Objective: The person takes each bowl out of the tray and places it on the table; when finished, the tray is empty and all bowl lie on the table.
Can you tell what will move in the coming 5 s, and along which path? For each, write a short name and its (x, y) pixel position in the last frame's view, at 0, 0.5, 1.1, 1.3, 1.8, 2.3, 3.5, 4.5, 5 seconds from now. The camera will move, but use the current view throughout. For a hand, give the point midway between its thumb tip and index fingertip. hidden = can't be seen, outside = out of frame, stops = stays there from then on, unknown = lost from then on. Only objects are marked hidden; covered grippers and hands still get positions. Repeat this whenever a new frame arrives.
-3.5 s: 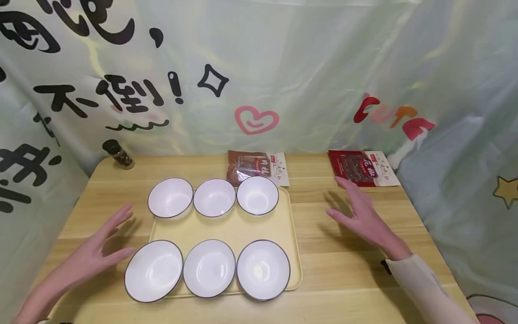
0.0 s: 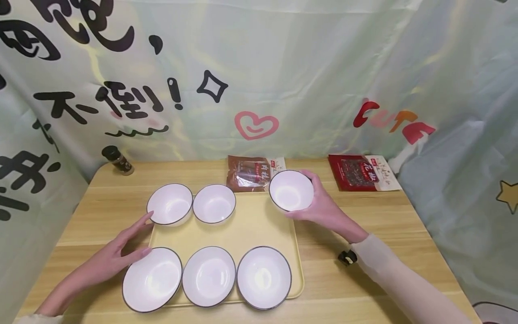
white bowl with dark rim: (291, 192) (312, 190) stops
right hand: (297, 192) (318, 190) (319, 195) (317, 196) (316, 196) (323, 192) (289, 248) (270, 278) (269, 277)

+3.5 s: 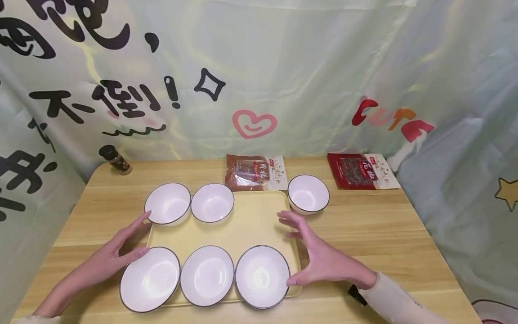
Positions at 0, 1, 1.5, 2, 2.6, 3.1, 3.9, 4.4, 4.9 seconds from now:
white bowl with dark rim: (262, 276) (263, 276) (262, 275) (269, 257) (289, 228) (314, 202) (347, 186) (355, 188) (354, 192)
right hand: (288, 247) (269, 277) (268, 277) (275, 259) (296, 230) (322, 205) (355, 185) (364, 187) (363, 192)

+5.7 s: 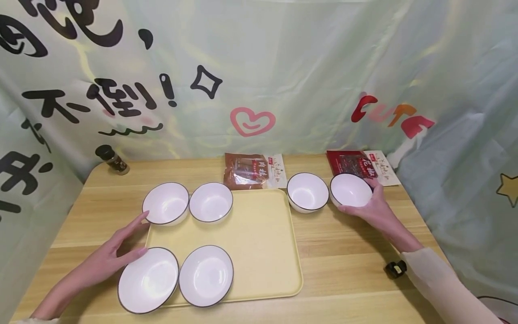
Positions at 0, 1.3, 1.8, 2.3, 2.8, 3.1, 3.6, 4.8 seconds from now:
right hand: (361, 192) (369, 177) (352, 171) (299, 173) (247, 187) (229, 197) (218, 202) (220, 203)

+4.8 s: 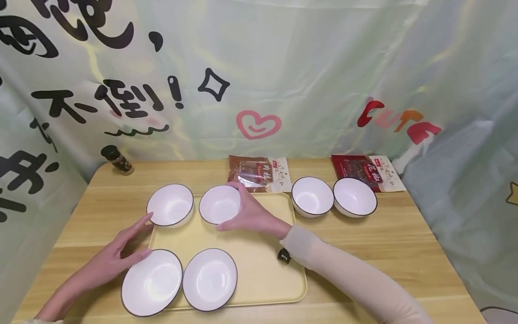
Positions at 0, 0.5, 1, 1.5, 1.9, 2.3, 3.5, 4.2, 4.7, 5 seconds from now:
white bowl with dark rim: (220, 205) (227, 196) (246, 185) (275, 176) (303, 171) (336, 168) (405, 184) (400, 198) stops
right hand: (225, 205) (232, 196) (251, 186) (282, 175) (310, 170) (344, 166) (414, 182) (410, 199) stops

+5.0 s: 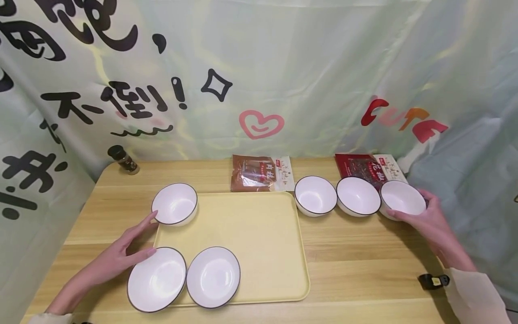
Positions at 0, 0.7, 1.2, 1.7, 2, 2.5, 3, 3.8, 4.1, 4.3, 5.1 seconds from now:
right hand: (411, 200) (417, 197) (426, 187) (408, 181) (377, 180) (319, 195) (267, 220) (228, 272) (222, 278) stops

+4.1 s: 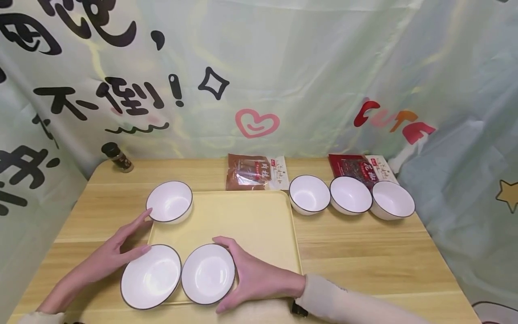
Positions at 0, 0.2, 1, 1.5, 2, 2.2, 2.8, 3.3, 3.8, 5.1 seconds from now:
white bowl with dark rim: (209, 274) (208, 274) (210, 273) (216, 261) (232, 245) (243, 238) (277, 229) (304, 228) (322, 234) (320, 236)
right hand: (217, 274) (215, 276) (216, 276) (222, 264) (238, 247) (249, 240) (283, 231) (309, 230) (328, 235) (328, 238)

